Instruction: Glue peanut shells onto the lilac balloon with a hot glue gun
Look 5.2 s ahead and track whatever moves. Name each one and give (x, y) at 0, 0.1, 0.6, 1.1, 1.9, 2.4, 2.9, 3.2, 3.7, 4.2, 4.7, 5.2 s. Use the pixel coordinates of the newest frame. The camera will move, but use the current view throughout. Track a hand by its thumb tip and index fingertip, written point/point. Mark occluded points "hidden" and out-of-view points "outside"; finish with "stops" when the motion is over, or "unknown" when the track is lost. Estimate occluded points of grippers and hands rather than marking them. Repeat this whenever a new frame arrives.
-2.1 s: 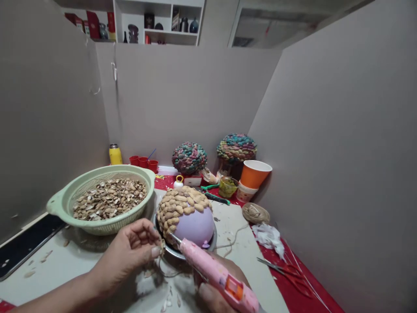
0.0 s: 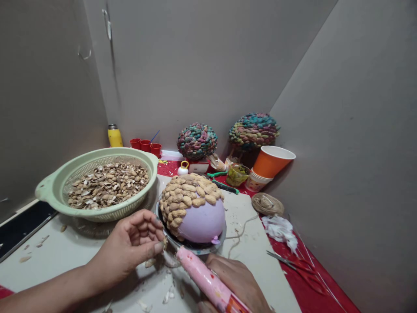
pink hot glue gun: (212, 285) (212, 284) (219, 258) (215, 255) (210, 253) (209, 252) (209, 253) (209, 254) (209, 253) (208, 252) (207, 253) (206, 255)
lilac balloon partly covered in peanut shells: (193, 210) (193, 210) (191, 199) (192, 196) (193, 193) stops
shallow metal bowl: (192, 243) (192, 243) (182, 227) (186, 225) (191, 222) stops
peanut shell: (164, 243) (164, 239) (161, 231) (177, 223) (174, 222) (174, 224) (174, 222) (174, 220) (173, 220) stops
left hand: (166, 245)/(159, 231) (165, 241)/(159, 228) (160, 232)/(155, 222) (178, 227)/(169, 219) (175, 222)/(169, 216) (175, 223)/(170, 216) (174, 223)/(169, 215) (175, 219)/(169, 213) (173, 219)/(168, 212) (172, 217)/(167, 210) stops
right hand: (201, 298)/(212, 296) (201, 299)/(212, 296) (208, 270)/(197, 259) unknown

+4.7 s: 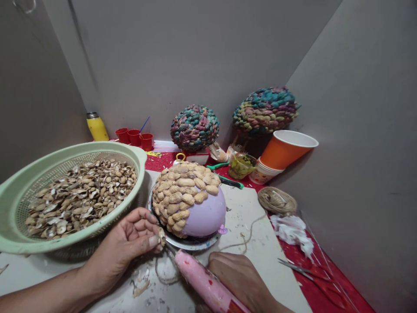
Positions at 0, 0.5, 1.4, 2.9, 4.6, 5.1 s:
pink hot glue gun: (208, 287) (207, 289) (208, 290) (272, 242) (255, 249) (255, 249)
lilac balloon partly covered in peanut shells: (189, 200) (189, 200) (189, 200) (189, 200) (184, 206) (192, 209)
peanut shell: (161, 238) (161, 239) (163, 242) (162, 262) (113, 223) hidden
left hand: (159, 237)/(155, 227) (159, 236)/(154, 226) (163, 243)/(156, 232) (161, 266)/(151, 246) (100, 235)/(95, 224) (188, 217)/(195, 222)
right hand: (208, 274)/(217, 295) (209, 274)/(217, 297) (205, 282)/(220, 300) (253, 241)/(269, 253) (201, 173)/(185, 163) (201, 174)/(187, 163)

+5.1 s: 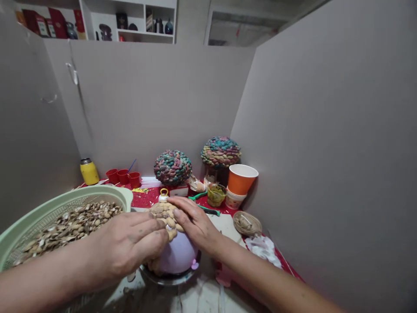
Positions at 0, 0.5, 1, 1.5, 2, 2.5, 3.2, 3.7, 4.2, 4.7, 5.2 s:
peanut shell: hidden hidden hidden hidden (185, 227) (183, 218) (171, 227) (177, 223) (179, 228) stops
left hand: (160, 245)/(164, 249) (174, 237)/(181, 237) (173, 238)/(180, 237) (170, 240)/(179, 239) (163, 219)/(178, 217) (176, 207)/(180, 201) (174, 212)/(179, 205) (173, 208)/(176, 201) (175, 221)/(174, 200) stops
right hand: (175, 211)/(166, 202) (176, 211)/(167, 201) (177, 211)/(168, 201) (177, 212)/(168, 201) (178, 213)/(169, 202) (185, 219)/(178, 209) (176, 228)/(170, 231) (182, 227)/(175, 227) (187, 235)/(181, 234) (184, 232)/(178, 234) (183, 231)/(178, 235)

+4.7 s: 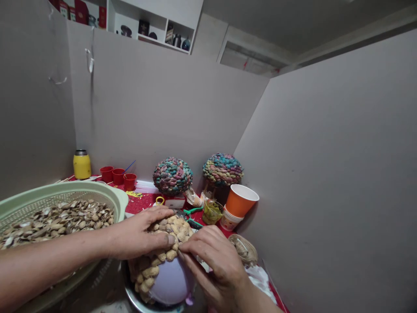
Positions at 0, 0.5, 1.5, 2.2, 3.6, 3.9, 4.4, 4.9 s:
peanut shell: (180, 247) (178, 247) (180, 246) (180, 244) (174, 245) stops
left hand: (174, 239)/(175, 212) (172, 240)/(175, 212) (172, 241)/(178, 215) (171, 229)/(175, 213) (170, 225)/(174, 213) (165, 232)/(173, 214) stops
right hand: (186, 253)/(179, 255) (185, 252)/(178, 256) (187, 253)/(179, 253) (191, 256)/(179, 252) (182, 254)/(172, 250) (182, 255)/(173, 252) (179, 253)/(170, 250) (180, 253)/(172, 248)

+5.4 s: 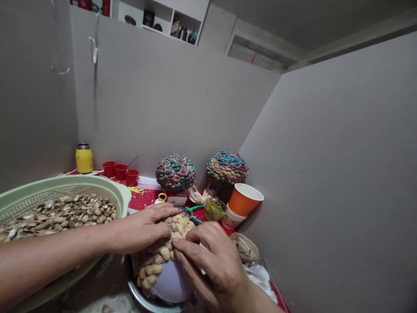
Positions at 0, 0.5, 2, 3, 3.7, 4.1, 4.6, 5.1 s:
lilac balloon partly covered in peanut shells: (166, 260) (166, 260) (167, 258) (166, 258) (166, 259) (167, 258) (165, 248) (165, 248)
peanut shell: (177, 238) (183, 242) (185, 244) (188, 247) (184, 243) (186, 243) (188, 247) (188, 247)
left hand: (169, 229)/(179, 210) (169, 227)/(179, 210) (179, 239)/(178, 209) (179, 237)/(179, 210) (180, 230)/(179, 209) (181, 219)/(180, 210) (168, 214)/(173, 188) outside
right hand: (185, 252)/(175, 245) (195, 253)/(184, 244) (192, 254)/(183, 252) (219, 247)/(215, 246) (198, 265)/(183, 251) (201, 267)/(185, 254) (236, 282)/(226, 265) outside

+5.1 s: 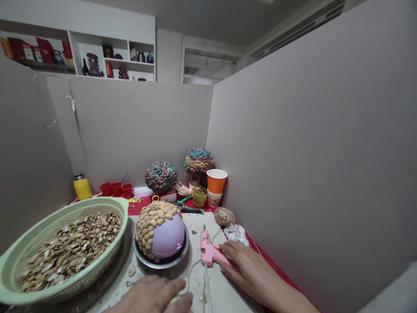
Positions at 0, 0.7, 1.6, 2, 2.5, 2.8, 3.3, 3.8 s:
pink hot glue gun: (209, 251) (212, 253) (210, 221) stops
left hand: (178, 312)/(192, 298) (158, 277)/(166, 269) (150, 270)/(158, 271) (148, 270)/(158, 267) (143, 256)/(150, 260) (144, 258)/(152, 259) (141, 248)/(135, 221) (142, 241)/(135, 220)
right hand: (221, 261)/(220, 260) (219, 257)/(215, 247) (198, 221)/(196, 230) (201, 219)/(199, 227) (201, 219)/(200, 229) (202, 219)/(199, 228) (201, 220)/(194, 217) (204, 221)/(193, 216)

